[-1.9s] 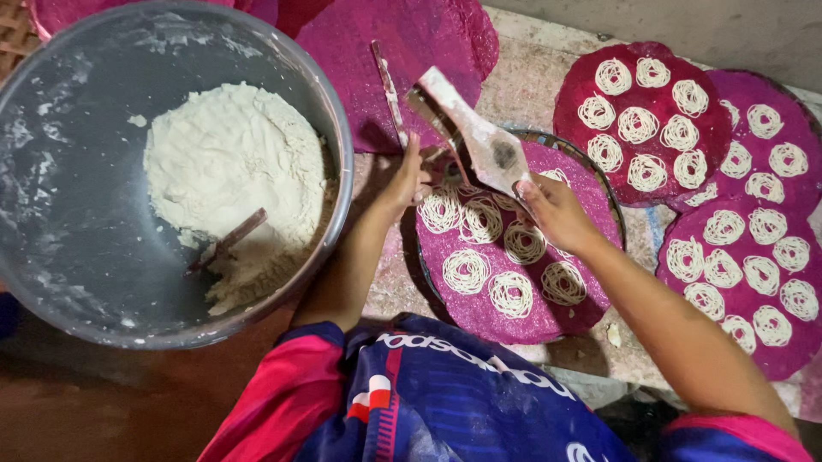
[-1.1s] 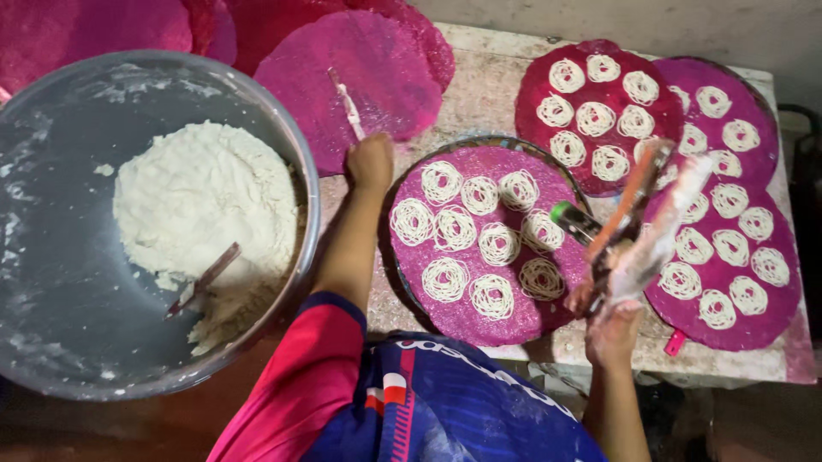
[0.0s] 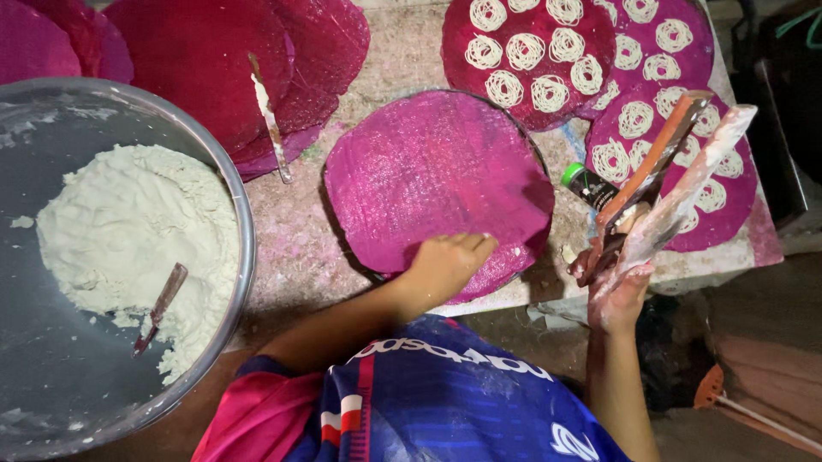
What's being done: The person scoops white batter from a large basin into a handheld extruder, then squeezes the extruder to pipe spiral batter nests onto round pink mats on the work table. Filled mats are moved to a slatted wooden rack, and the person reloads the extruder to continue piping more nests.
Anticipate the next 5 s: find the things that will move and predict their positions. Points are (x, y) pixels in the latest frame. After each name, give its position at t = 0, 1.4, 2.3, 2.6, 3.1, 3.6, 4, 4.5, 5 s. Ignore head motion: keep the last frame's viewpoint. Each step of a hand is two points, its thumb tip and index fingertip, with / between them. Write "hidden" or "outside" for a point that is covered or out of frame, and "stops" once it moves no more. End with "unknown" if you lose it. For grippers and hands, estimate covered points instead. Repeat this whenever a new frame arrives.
wooden hand-press batter extruder: (649, 205) (438, 210) (437, 173) (328, 292) (124, 396) (93, 300) outside outside outside
flat wooden batter spatula: (161, 307) (161, 307) (161, 307) (161, 307) (161, 307) (161, 307) (161, 307) (161, 307) (219, 286)
left hand: (472, 259)/(486, 244) (319, 148)/(358, 171) (379, 251)/(374, 201) (345, 296)/(352, 246) (100, 404)/(117, 347) (138, 318)/(154, 315) (49, 292)/(24, 270) (38, 300)/outside (15, 307)/outside
right hand: (652, 278)/(604, 243) (474, 222)/(493, 240) (471, 209)/(469, 195) (400, 311)/(391, 239) (183, 411)/(219, 376) (143, 243)/(81, 229) (86, 272)/(58, 254) (42, 331)/outside (232, 280)/(232, 271)

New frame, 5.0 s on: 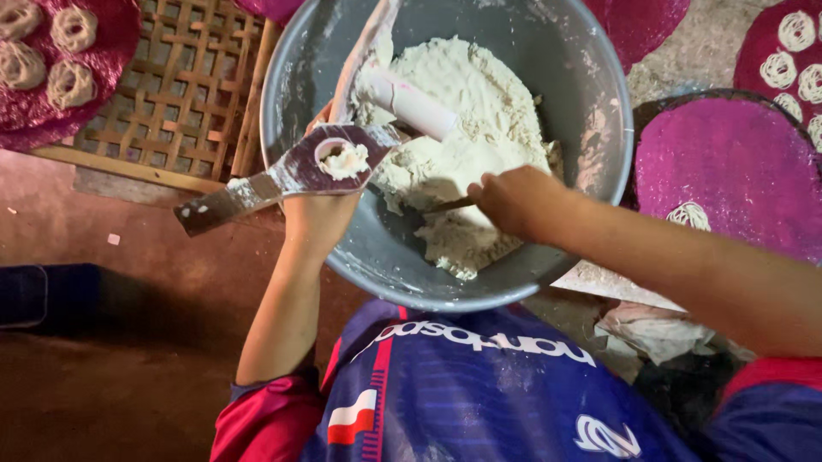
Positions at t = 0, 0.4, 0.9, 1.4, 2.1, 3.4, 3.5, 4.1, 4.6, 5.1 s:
wooden hand-press batter extruder: (344, 148) (348, 150) (368, 155) (417, 164) (405, 122) (400, 110) (416, 122) (414, 147) (357, 91) (365, 85)
flat wooden batter spatula: (452, 205) (485, 232) (544, 215) (468, 175) (477, 136) (471, 139) (461, 137) (435, 139) (412, 141) (450, 148)
left hand: (378, 160)/(354, 122) (370, 163)/(349, 122) (388, 168)/(377, 122) (436, 192)/(437, 144) (433, 159)/(420, 68) (406, 120)/(369, 27) (425, 151)/(406, 61) (435, 166)/(431, 103) (387, 103)/(367, 48) (367, 86)/(334, 9)
right hand: (485, 205)/(478, 195) (514, 240)/(477, 232) (579, 223)/(550, 207) (524, 190)/(519, 181) (563, 159)/(551, 147) (500, 152)/(487, 141) (489, 159)/(478, 150) (483, 186)/(483, 173) (468, 194)/(453, 146) (479, 186)/(465, 144)

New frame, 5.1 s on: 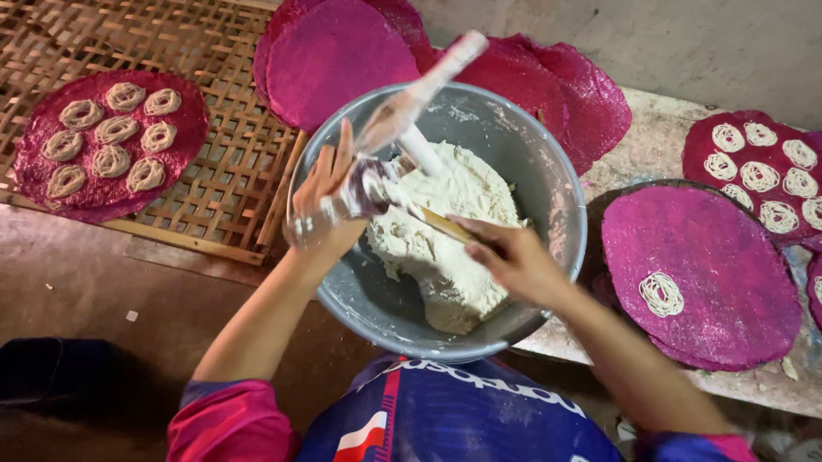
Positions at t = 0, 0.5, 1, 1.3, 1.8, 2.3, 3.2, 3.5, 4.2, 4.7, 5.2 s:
wooden hand-press batter extruder: (370, 173) (340, 178) (586, 261) (695, 281) (761, 347) (766, 267) (688, 220) (700, 217) (715, 214) (692, 190) (683, 187)
flat wooden batter spatula: (441, 223) (463, 210) (434, 218) stops
left hand: (372, 174)/(350, 122) (357, 203)/(347, 168) (519, 302)/(534, 282) (661, 291)/(669, 266) (721, 359)/(725, 332) (734, 231)/(762, 171) (600, 144)/(617, 151) (614, 145)/(632, 147) (625, 221)/(605, 211) (608, 111)/(631, 126) (607, 110)/(629, 126)
right hand: (460, 248)/(448, 216) (522, 238)/(508, 213) (768, 230)/(662, 145) outside outside outside/(734, 315) (737, 244)/(717, 287) (743, 240)/(733, 281) (772, 241)/(725, 272) (731, 213)/(712, 248) (725, 207)/(715, 244)

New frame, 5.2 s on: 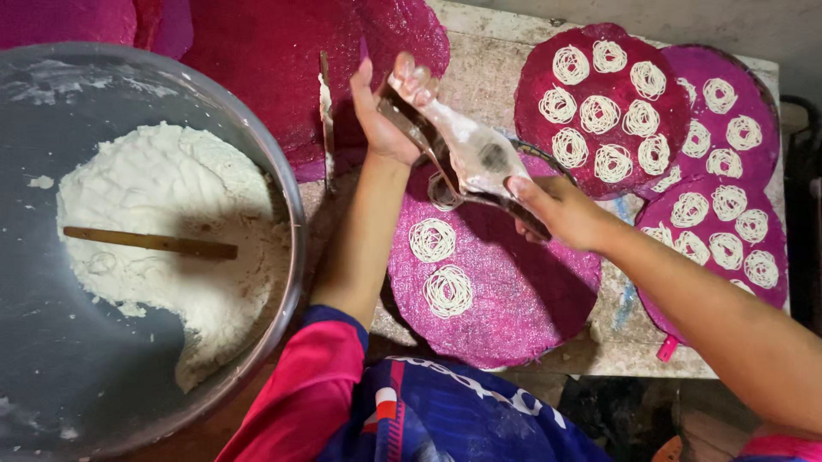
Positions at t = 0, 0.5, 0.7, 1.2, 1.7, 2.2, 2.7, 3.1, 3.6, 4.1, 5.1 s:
wooden hand-press batter extruder: (475, 157) (497, 149) (499, 140) (530, 173) (542, 146) (541, 133) (555, 123) (575, 178) (586, 168) (590, 157) (535, 185)
left hand: (367, 58)/(400, 81) (420, 79)/(460, 103) (428, 107)/(450, 130) (433, 61)/(473, 77) (447, 40)/(468, 72) (451, 35)/(481, 55) (494, 99)/(496, 112) (510, 56)/(525, 91) (511, 62)/(525, 93) (517, 61)/(550, 83) (496, 209)/(505, 158)
right hand: (522, 178)/(525, 216) (540, 171)/(538, 202) (541, 166)/(537, 197) (580, 185)/(558, 226) (576, 166)/(579, 206) (578, 158)/(582, 192) (583, 157)/(576, 181) (614, 197)/(600, 235) (616, 189)/(611, 215) (624, 186)/(618, 211) (595, 283)/(616, 244)

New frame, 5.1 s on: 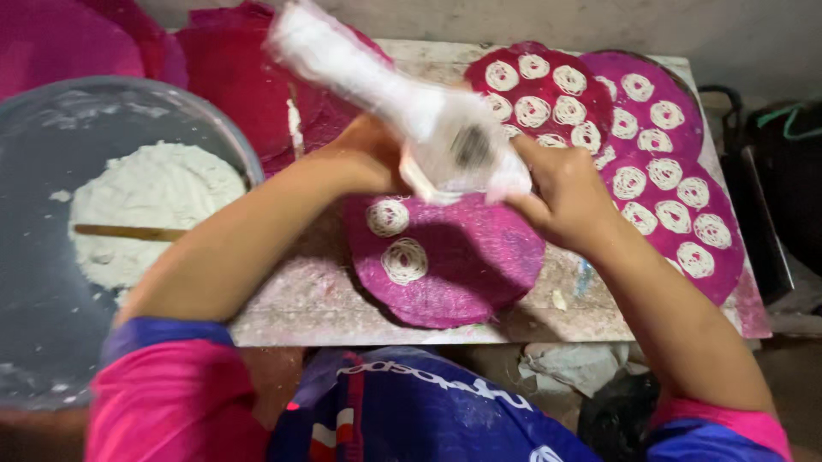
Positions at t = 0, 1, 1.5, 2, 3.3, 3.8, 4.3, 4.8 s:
wooden hand-press batter extruder: (450, 144) (77, 272) (78, 248) (74, 256) (77, 167) (52, 230) (44, 226) (62, 234)
flat wooden batter spatula: (128, 232) hidden hidden (145, 206) (186, 210) (168, 193) (107, 193) (150, 223)
left hand: (432, 179)/(435, 137) (93, 315)/(123, 305) (92, 294)/(94, 277) (80, 307)/(93, 282) (109, 219)/(112, 199) (77, 261)/outside (60, 251)/outside (79, 277)/(85, 251)
right hand: (494, 201)/(513, 173) (138, 208)/(78, 192) (180, 241)/(187, 210) (195, 213)/(193, 201) (206, 224)/(199, 204) (183, 206)/(197, 184) (144, 227)/(142, 199) (186, 242)/(179, 211)

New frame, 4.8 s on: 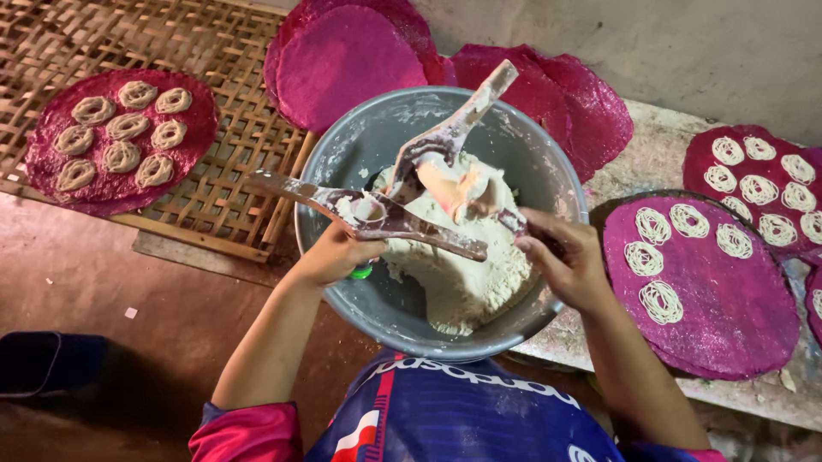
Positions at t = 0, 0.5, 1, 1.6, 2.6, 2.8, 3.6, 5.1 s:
wooden hand-press batter extruder: (383, 205) (317, 202) (343, 235) (329, 224) (345, 208) (347, 207) (399, 232) (405, 196)
flat wooden batter spatula: (503, 216) (464, 256) (459, 286) (460, 281) (420, 283) (414, 293) (440, 248) (453, 209)
left hand: (385, 244)/(390, 224) (347, 243)/(343, 214) (370, 246)/(340, 195) (364, 228)/(333, 186) (362, 214)/(341, 176) (363, 216)/(340, 175) (413, 251)/(413, 219) (396, 192)/(391, 149)
right hand: (520, 238)/(521, 210) (492, 270)/(469, 247) (486, 299)/(491, 304) (493, 285)/(463, 277) (452, 303)/(437, 291) (436, 300)/(419, 293) (495, 253)/(487, 248) (466, 222)/(463, 225)

